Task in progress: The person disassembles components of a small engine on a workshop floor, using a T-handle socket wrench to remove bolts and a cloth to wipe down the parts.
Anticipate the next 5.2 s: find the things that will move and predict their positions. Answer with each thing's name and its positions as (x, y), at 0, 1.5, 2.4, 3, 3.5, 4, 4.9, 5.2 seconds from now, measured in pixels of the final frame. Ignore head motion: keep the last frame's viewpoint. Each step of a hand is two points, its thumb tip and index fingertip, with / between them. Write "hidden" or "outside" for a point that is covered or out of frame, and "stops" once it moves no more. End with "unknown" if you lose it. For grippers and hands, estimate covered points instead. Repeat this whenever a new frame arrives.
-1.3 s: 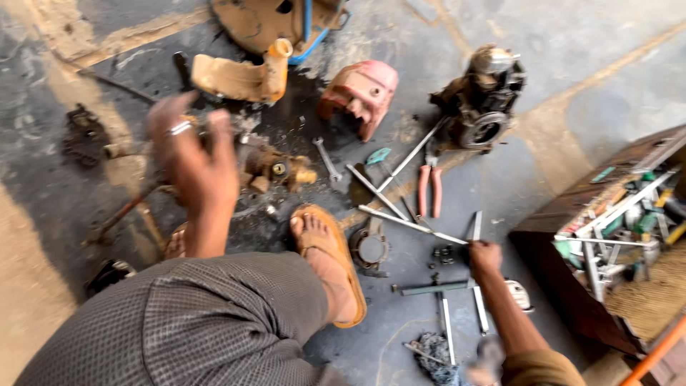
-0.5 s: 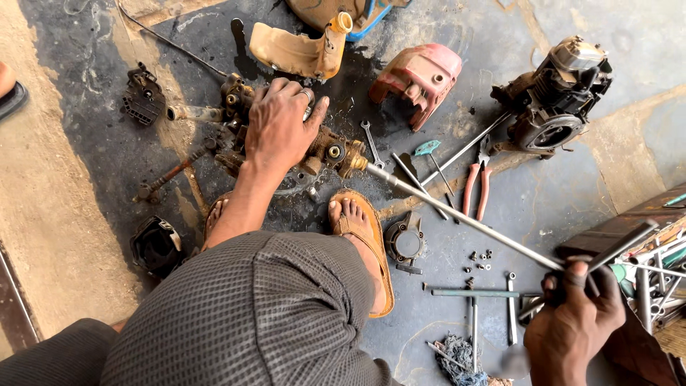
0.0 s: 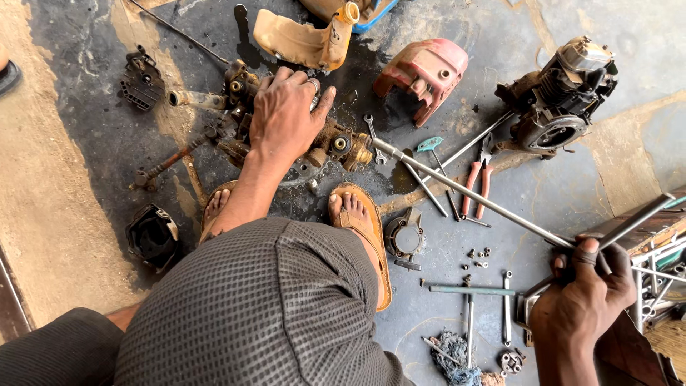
T-handle socket wrench: (498, 210) (482, 200) (493, 184) (473, 133) (472, 125) (478, 113) (474, 111) (471, 122)
greasy brass pump assembly with gear: (289, 129) (289, 123) (289, 123) (275, 103) (274, 106) (279, 98) (274, 106) (274, 105)
left hand: (331, 91)/(311, 90) (331, 92)/(310, 88) (324, 97)/(309, 90) (301, 64)/(286, 66) (299, 69)/(281, 58) (303, 65)/(286, 59) (299, 69)/(279, 72) (299, 67)/(280, 72)
right hand: (593, 240)/(589, 242) (556, 228)/(558, 229) (617, 183)/(603, 201) (600, 134)/(582, 115) (605, 147)/(590, 115) (583, 114)/(572, 118) (578, 128)/(562, 116) (555, 125)/(548, 113)

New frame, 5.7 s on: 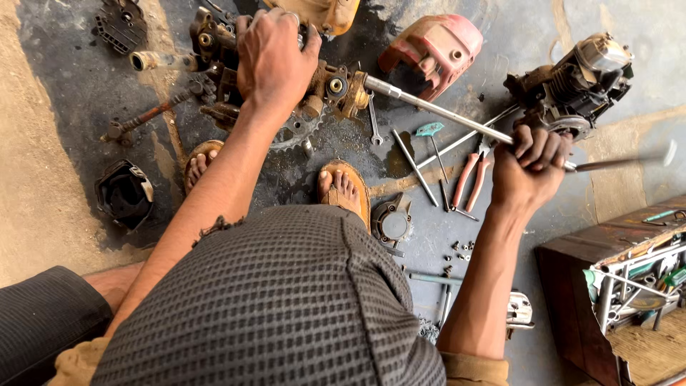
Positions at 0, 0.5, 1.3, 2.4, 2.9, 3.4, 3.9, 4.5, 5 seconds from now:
T-handle socket wrench: (482, 129) (474, 134) (476, 129) (504, 155) (479, 157) (482, 159) (477, 164) (476, 164) (485, 155)
left hand: (314, 32)/(292, 34) (316, 29)/(293, 28) (319, 29)/(297, 31) (323, 26)/(296, 27) (323, 26)/(296, 30) (322, 26)/(297, 25) (319, 29)/(295, 29) (316, 33)/(298, 19) (310, 31)/(288, 9)
right hand: (581, 125)/(561, 161) (588, 136)/(556, 148) (592, 152)/(533, 125) (591, 166)/(585, 185) (559, 167)/(559, 184) (602, 195)/(551, 194) (554, 188)/(546, 189) (543, 179)/(570, 185) (588, 151)/(596, 167)

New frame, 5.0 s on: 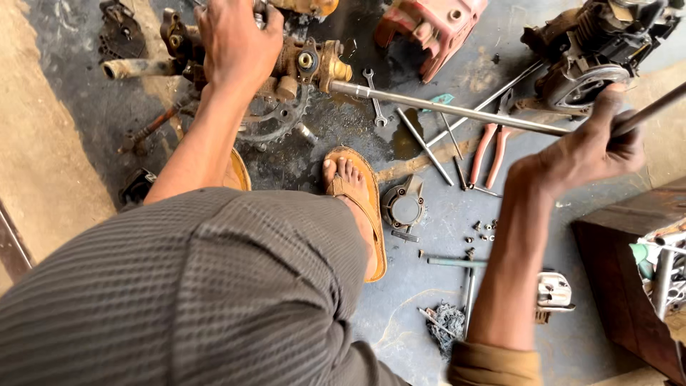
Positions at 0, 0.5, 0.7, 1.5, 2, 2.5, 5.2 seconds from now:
T-handle socket wrench: (488, 117) (498, 81) (502, 81) (480, 78) (484, 73) (480, 79) (472, 100)
greasy brass pump assembly with gear: (252, 54) (252, 43) (252, 38) (251, 43) (250, 46) (251, 45) hidden
right hand: (610, 94)/(624, 113) (647, 108)/(652, 85) (646, 99)/(662, 63) (634, 86)/(601, 87) (583, 67)/(584, 79) (598, 103)/(580, 67) (591, 119)/(575, 114)

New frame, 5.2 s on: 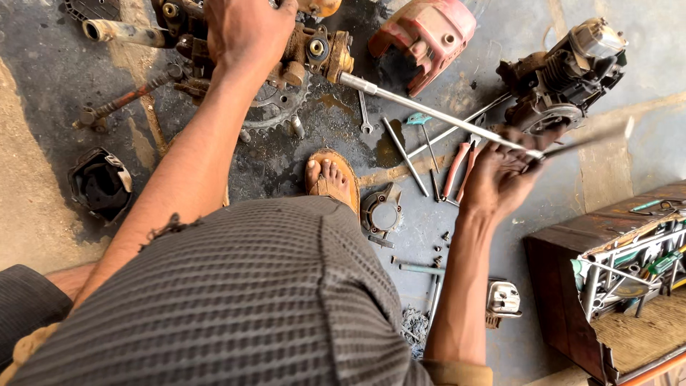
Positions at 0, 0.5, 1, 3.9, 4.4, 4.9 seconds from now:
T-handle socket wrench: (461, 123) (463, 108) (463, 106) (471, 119) (476, 111) (470, 123)
greasy brass pump assembly with gear: hidden hidden (253, 36) (264, 47) stops
right hand: (560, 153)/(551, 147) (588, 119)/(557, 119) (552, 102)/(551, 106) (574, 118)/(560, 142) (592, 157)/(562, 112) (535, 147)/(536, 138)

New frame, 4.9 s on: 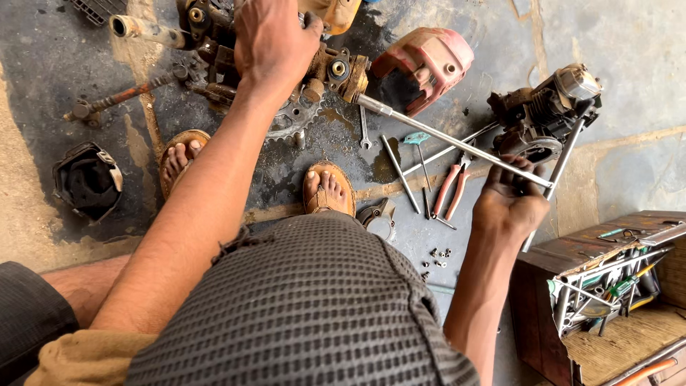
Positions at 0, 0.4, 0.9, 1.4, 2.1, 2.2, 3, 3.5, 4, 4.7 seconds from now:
T-handle socket wrench: (472, 150) (470, 145) (471, 150) (468, 157) (496, 184) (516, 166) (512, 122) (525, 110) (495, 127) (494, 113)
left hand: (318, 25)/outside (318, 26)/outside (319, 21)/outside (319, 18)/outside (316, 22)/outside (314, 22)/outside (313, 21)/outside (312, 17)/outside (313, 20)/(285, 11) (315, 23)/(287, 12)
right hand: (529, 177)/(532, 169) (571, 185)/(560, 169) (535, 177)/(542, 169) (545, 173)/(543, 190) (598, 209)/(574, 182) (656, 210)/(622, 188) (636, 150)/(610, 146) (646, 112)/(622, 110) (617, 158)/(590, 137) (595, 136)/(595, 118)

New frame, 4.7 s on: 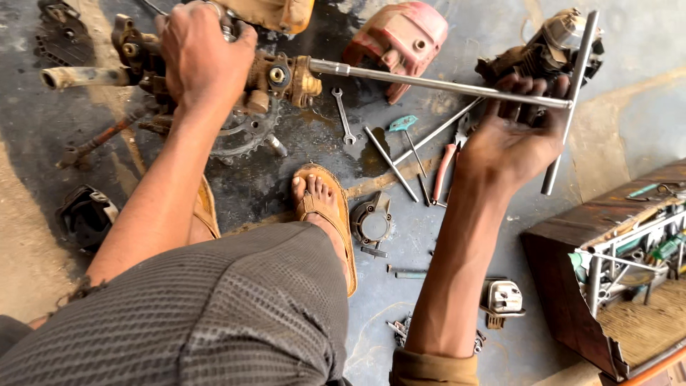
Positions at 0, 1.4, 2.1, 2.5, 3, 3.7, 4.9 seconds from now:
T-handle socket wrench: (456, 88) (438, 91) (460, 83) (448, 100) (453, 101) (445, 107) (445, 106)
left hand: (252, 32)/(222, 28) (253, 29)/(216, 11) (254, 29)/(222, 22) (255, 32)/(221, 11) (257, 28)/(223, 0) (257, 27)/(223, 19) (259, 23)/(224, 22)
right hand: (569, 95)/(566, 74) (547, 93)/(521, 118) (563, 113)/(530, 90) (518, 119)/(518, 115) (558, 103)/(551, 111) (588, 117)/(533, 127) (532, 121)/(533, 125)

